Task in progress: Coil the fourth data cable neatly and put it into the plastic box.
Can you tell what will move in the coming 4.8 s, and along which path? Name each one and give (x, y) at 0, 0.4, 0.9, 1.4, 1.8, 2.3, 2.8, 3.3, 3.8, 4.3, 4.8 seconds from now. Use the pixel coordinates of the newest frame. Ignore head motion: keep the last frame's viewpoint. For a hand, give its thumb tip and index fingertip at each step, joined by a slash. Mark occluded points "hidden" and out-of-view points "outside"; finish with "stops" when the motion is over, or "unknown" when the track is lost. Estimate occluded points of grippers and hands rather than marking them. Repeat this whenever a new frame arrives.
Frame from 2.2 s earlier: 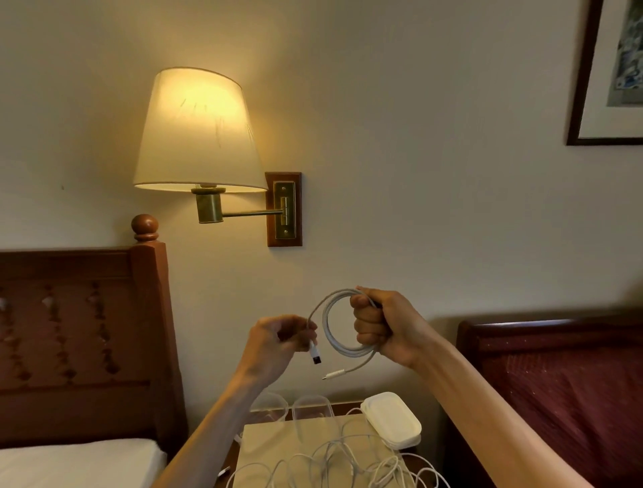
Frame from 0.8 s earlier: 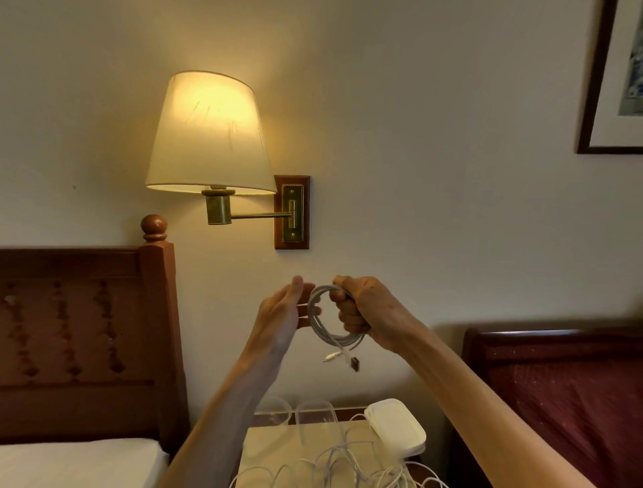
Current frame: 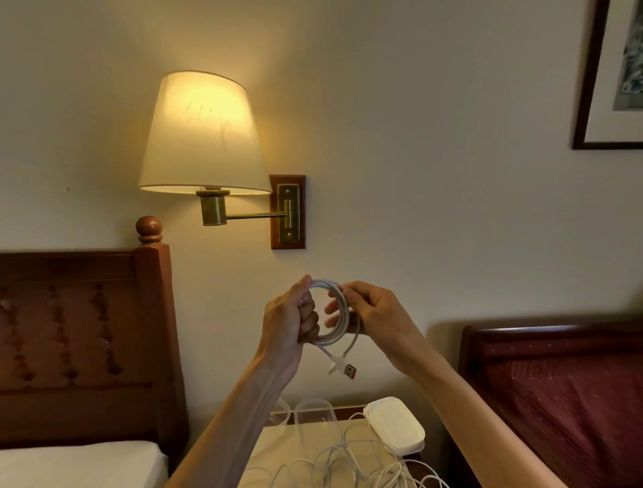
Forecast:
grey-white data cable: (325, 314) (322, 324) (320, 324) (318, 307) (318, 313) (336, 341) outside outside outside outside outside
left hand: (310, 280)/(306, 306) (308, 295)/(308, 321) (303, 300)/(301, 325) (291, 289)/(297, 308) (288, 289)/(294, 314) (311, 336)/(332, 352) outside outside outside stops
right hand: (346, 291)/(330, 298) (362, 304)/(354, 315) (340, 317)/(342, 314) (340, 324)/(342, 287) (330, 361)/(329, 326) (362, 333)/(344, 337) outside outside outside outside outside

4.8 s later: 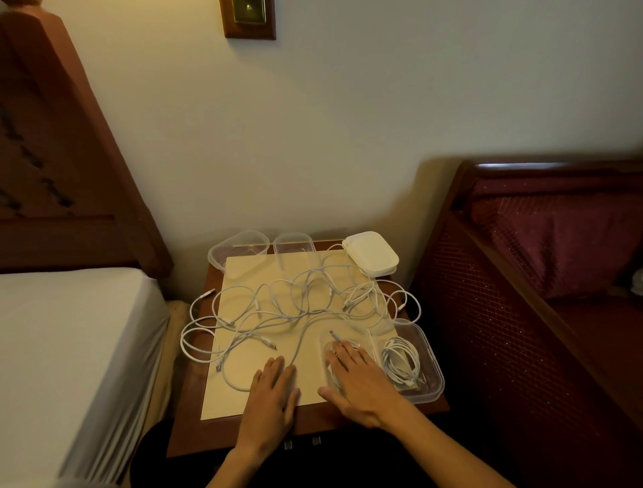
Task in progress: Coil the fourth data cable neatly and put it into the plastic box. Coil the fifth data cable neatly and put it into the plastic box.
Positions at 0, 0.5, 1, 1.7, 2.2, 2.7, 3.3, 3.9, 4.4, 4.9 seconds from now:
clear plastic box: (296, 252) (296, 252) (301, 226) (305, 346) (280, 400) (284, 382) (289, 359) stops
white data cable: (272, 295) (272, 295) (272, 295) (272, 295) (272, 295) (272, 295) (272, 295) (307, 260) (300, 210) (298, 167)
left hand: (298, 388)/(296, 367) (281, 255)/(278, 257) (285, 239)/(284, 245) (260, 392)/(258, 400) (250, 352)/(255, 358) (253, 350)/(257, 356) (279, 301)/(287, 290) (293, 295)/(292, 269) (288, 207)/(293, 205) (275, 152)/(278, 146)
right hand: (318, 385)/(328, 345) (317, 255)/(313, 255) (319, 239)/(317, 242) (328, 366)/(321, 350) (302, 411)/(295, 393) (298, 397)/(299, 374) (323, 285)/(327, 275) (323, 259)/(321, 260) (319, 266)/(319, 263) (329, 221)/(330, 232)

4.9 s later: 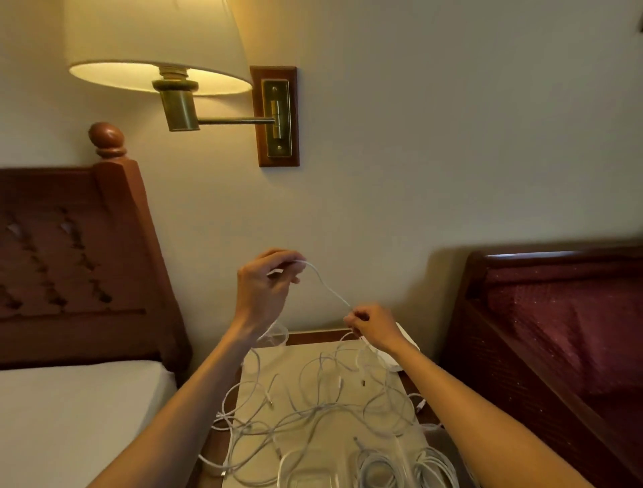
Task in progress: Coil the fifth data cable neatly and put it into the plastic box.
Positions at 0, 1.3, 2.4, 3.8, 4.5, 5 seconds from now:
white data cable: (321, 280) (307, 274) (339, 240) (387, 271) (357, 240) (355, 231)
left hand: (301, 265)/(303, 259) (234, 253)/(237, 233) (335, 236)/(344, 238) (374, 291)/(347, 312) (347, 197)/(357, 229) (335, 195)/(348, 219)
right hand: (348, 317)/(349, 328) (387, 232)/(380, 254) (353, 219)/(346, 242) (381, 198)/(356, 208) (374, 202)/(378, 217) (374, 200)/(374, 202)

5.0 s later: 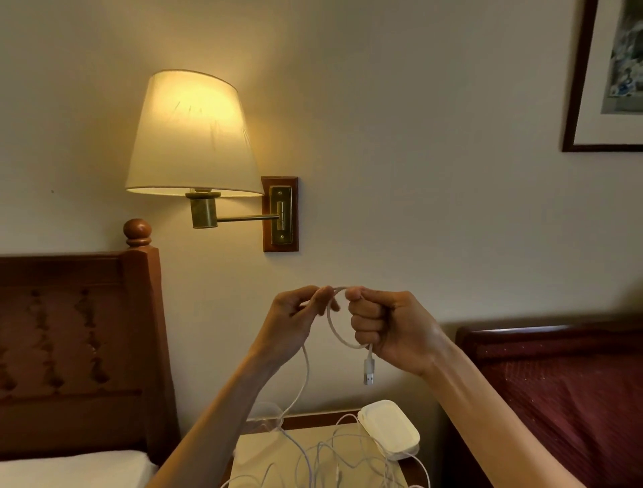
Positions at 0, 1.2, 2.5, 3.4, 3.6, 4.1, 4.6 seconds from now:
white data cable: (342, 324) (341, 332) (363, 299) (328, 343) (324, 349) (350, 301) (336, 326)
left hand: (328, 289)/(339, 307) (338, 311)/(327, 311) (300, 343)/(301, 370) (320, 316)/(334, 326) (322, 306)/(330, 329) (303, 329)/(306, 360) (331, 336)/(323, 347)
right hand: (358, 293)/(358, 297) (340, 298)/(328, 328) (379, 267)/(385, 274) (331, 308)/(327, 337) (330, 312)/(331, 334) (365, 270)/(372, 275) (332, 301)/(323, 327)

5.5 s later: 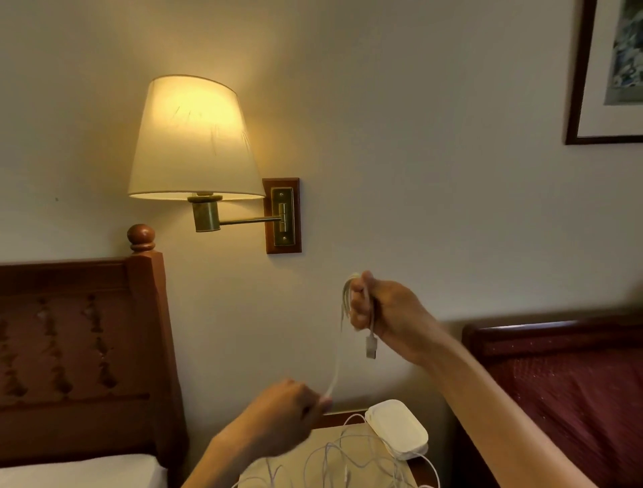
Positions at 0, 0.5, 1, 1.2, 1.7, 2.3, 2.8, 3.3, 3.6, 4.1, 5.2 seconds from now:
white data cable: (355, 302) (334, 349) (363, 318) (357, 309) (328, 347) (332, 358) (327, 356) (336, 333) (331, 345) (326, 353) (316, 362)
left hand: (339, 393)/(314, 418) (327, 322)/(314, 335) (274, 341)/(275, 358) (322, 414)/(316, 437) (315, 305)/(314, 321) (314, 342)/(321, 334) (324, 353)/(336, 346) (309, 363)/(330, 359) (309, 375)/(328, 332) (308, 324)/(320, 356) (295, 336)/(313, 367)
right hand: (365, 270)/(355, 292) (331, 314)/(325, 350) (378, 283)/(376, 302) (372, 278)/(359, 301) (335, 310)/(329, 343) (345, 323)/(346, 345) (338, 319)/(332, 349) (344, 300)/(345, 319) (338, 308)/(338, 336) (334, 314)/(323, 345) (324, 360)/(330, 349)

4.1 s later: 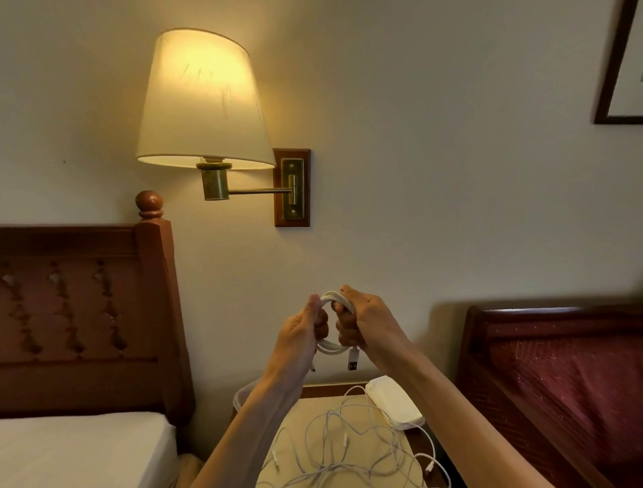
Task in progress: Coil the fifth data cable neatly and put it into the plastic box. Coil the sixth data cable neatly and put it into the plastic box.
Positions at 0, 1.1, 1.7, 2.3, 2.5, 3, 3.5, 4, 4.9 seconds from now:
white data cable: (335, 323) (324, 332) (322, 337) (327, 407) (326, 461) outside outside outside outside
white data cable: (332, 468) (332, 468) (332, 468) (332, 468) (332, 468) (332, 468) (332, 468) (332, 468) (336, 438)
left hand: (318, 294)/(328, 326) (304, 305)/(321, 336) (300, 309)/(315, 336) (305, 385)/(335, 399) (268, 443)/(294, 452) outside outside outside (294, 470)/(309, 445)
right hand: (344, 285)/(332, 315) (332, 331)/(339, 320) (340, 364)/(342, 314) (343, 394)/(324, 406) (333, 456)/(323, 478) outside outside outside (346, 414)/(345, 425)

